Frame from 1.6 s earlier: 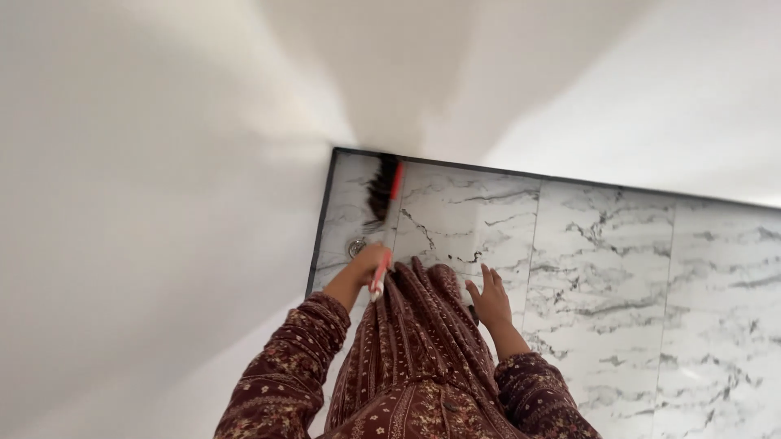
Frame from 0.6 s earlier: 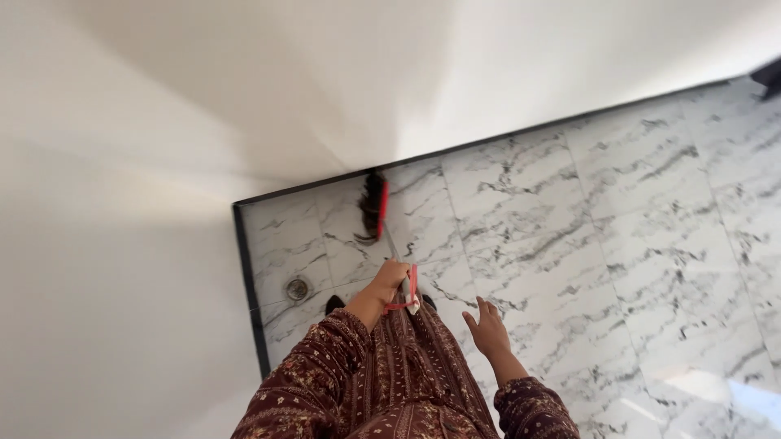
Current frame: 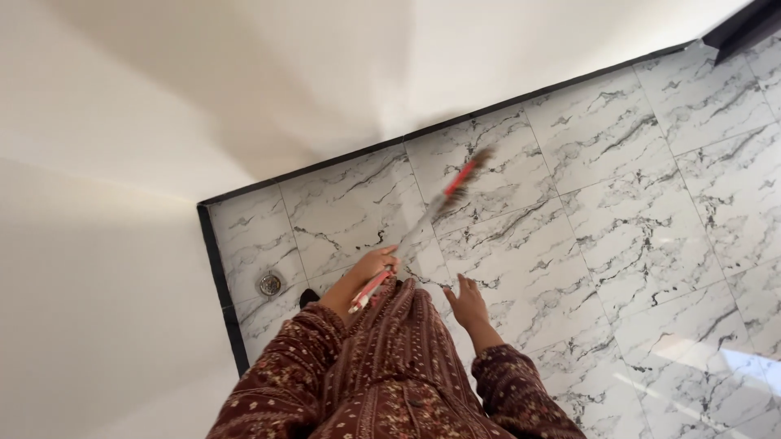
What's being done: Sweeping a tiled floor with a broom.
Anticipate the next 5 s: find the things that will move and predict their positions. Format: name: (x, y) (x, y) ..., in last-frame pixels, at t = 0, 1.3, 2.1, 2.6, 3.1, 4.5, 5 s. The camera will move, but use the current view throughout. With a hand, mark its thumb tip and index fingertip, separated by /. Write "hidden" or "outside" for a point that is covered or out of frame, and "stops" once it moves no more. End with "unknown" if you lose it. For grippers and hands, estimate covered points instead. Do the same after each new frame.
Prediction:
red-headed broom with grey handle: (431, 212) (361, 342) outside outside outside (426, 241) (405, 221)
left hand: (399, 261)/(399, 245) (355, 390)/(350, 364) outside outside outside (407, 296)/(402, 278) (430, 260)/(428, 263)
right hand: (444, 287)/(460, 271) (435, 412)/(453, 387) outside outside outside (470, 318)/(486, 300) (493, 249)/(505, 230)

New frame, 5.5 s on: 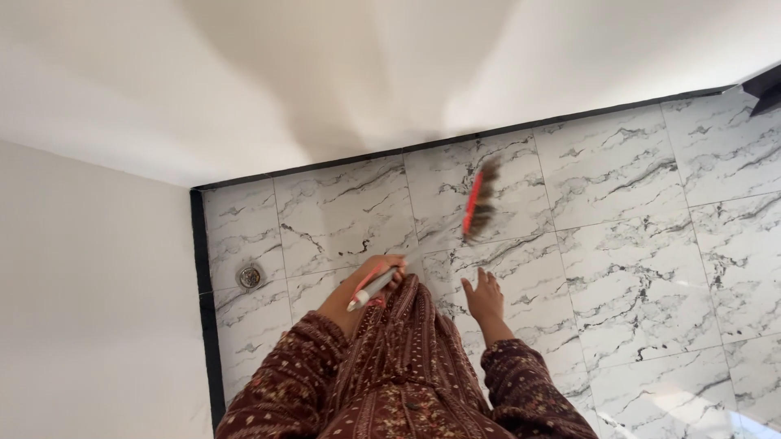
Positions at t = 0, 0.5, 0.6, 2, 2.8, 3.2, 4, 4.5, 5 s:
red-headed broom with grey handle: (458, 222) (394, 217) (405, 219) (519, 355) (534, 408) outside outside outside outside
left hand: (406, 263)/(410, 260) (401, 258)/(401, 257) (410, 264)/(408, 260) (450, 309)/(464, 308) (479, 403)/(484, 398) outside outside outside outside
right hand: (462, 277)/(480, 265) (480, 296)/(500, 288) (490, 306)/(510, 300) (417, 393)/(429, 409) outside outside outside outside outside

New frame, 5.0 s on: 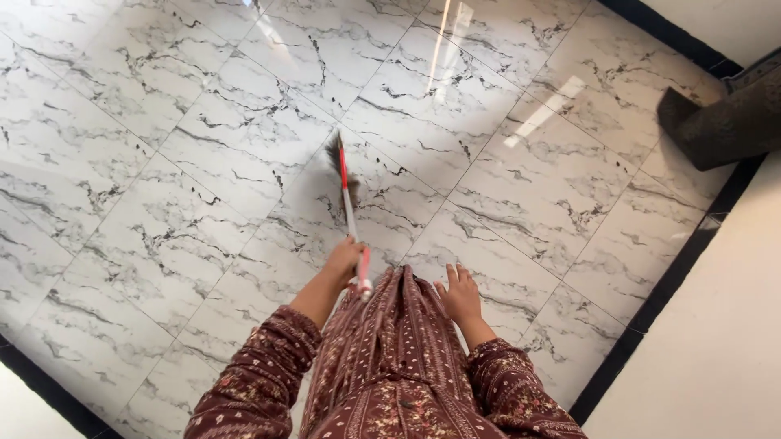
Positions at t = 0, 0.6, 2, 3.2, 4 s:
red-headed broom with grey handle: (348, 207) (510, 184) (490, 0) outside outside
left hand: (365, 246)/(364, 240) (480, 207)/(483, 202) (469, 18)/(469, 29) outside outside
right hand: (435, 282)/(449, 262) (524, 247)/(547, 233) (582, 57)/(595, 49) outside outside

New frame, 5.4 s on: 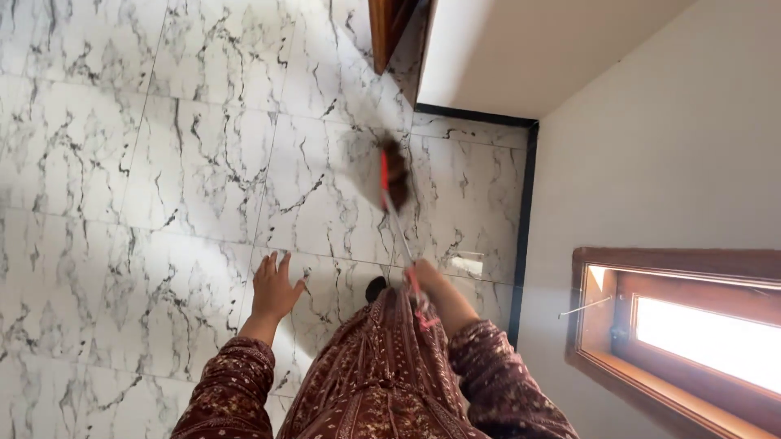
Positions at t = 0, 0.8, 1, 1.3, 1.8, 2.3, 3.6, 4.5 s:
red-headed broom with grey handle: (393, 213) (449, 165) (352, 160) (349, 74) (329, 128) (256, 10) (295, 153) (341, 312)
left hand: (305, 282)/(289, 253) (326, 246)/(304, 232) (329, 225)/(305, 214) (346, 180)/(322, 167) (297, 190)/(271, 186) (257, 136)/(230, 140) (418, 212)/(404, 236) (411, 335)/(397, 367)
right hand: (403, 279)/(406, 282) (431, 238)/(434, 244) (408, 197)/(403, 192) (425, 130)/(423, 120) (377, 158)/(383, 162) (326, 74)/(327, 75) (335, 116)/(336, 113) (352, 235)/(356, 227)

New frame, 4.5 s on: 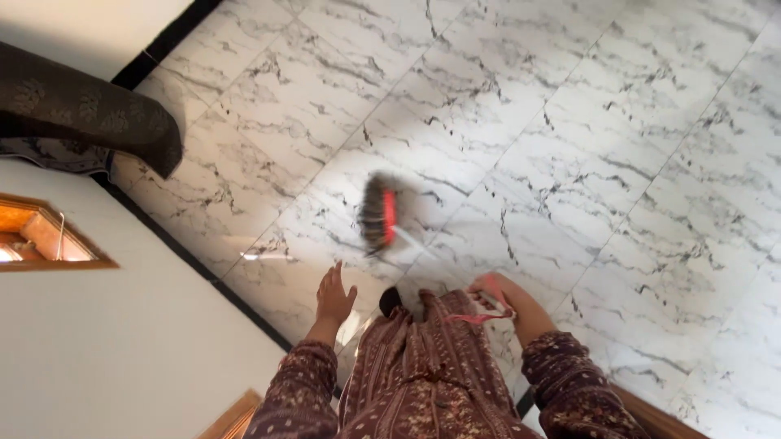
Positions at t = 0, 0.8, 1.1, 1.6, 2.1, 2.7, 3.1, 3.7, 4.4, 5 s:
red-headed broom with grey handle: (409, 239) (363, 173) (475, 110) (416, 37) (437, 21) outside outside outside outside outside
left hand: (356, 285)/(338, 257) (362, 193)/(350, 163) (378, 135)/(363, 107) (359, 86)/(347, 61) (313, 20)/outside outside outside outside outside outside
right hand: (468, 288)/(473, 295) (412, 204)/(417, 207) (497, 159)/(499, 165) (436, 84)/(436, 91) (446, 67)/(458, 66) outside outside outside outside outside

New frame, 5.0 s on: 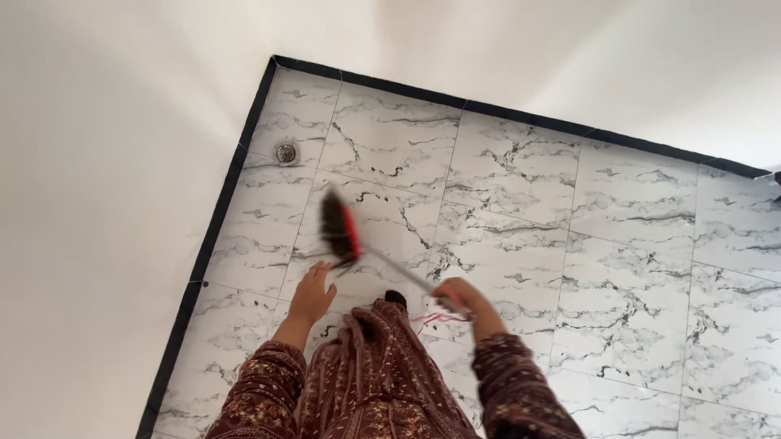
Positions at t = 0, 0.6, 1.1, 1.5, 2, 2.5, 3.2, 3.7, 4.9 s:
red-headed broom with grey handle: (381, 257) (426, 159) (342, 111) (273, 56) (321, 36) (316, 51) (362, 97) (401, 154) (353, 203)
left hand: (334, 285)/(329, 263) (333, 214)/(323, 192) (240, 153)/(225, 133) (240, 133)/(227, 119) (277, 88)/(264, 77) (301, 86)/(296, 72) (268, 147)/(267, 127) (255, 184)/(252, 163) (234, 293)/(230, 272)
right hand: (430, 292)/(431, 297) (425, 202)/(434, 210) (374, 156)/(382, 159) (304, 94)/(313, 97) (362, 63)/(365, 73) (355, 90)/(362, 97) (353, 145)/(355, 153) (391, 215)/(394, 219) (346, 263)/(357, 263)

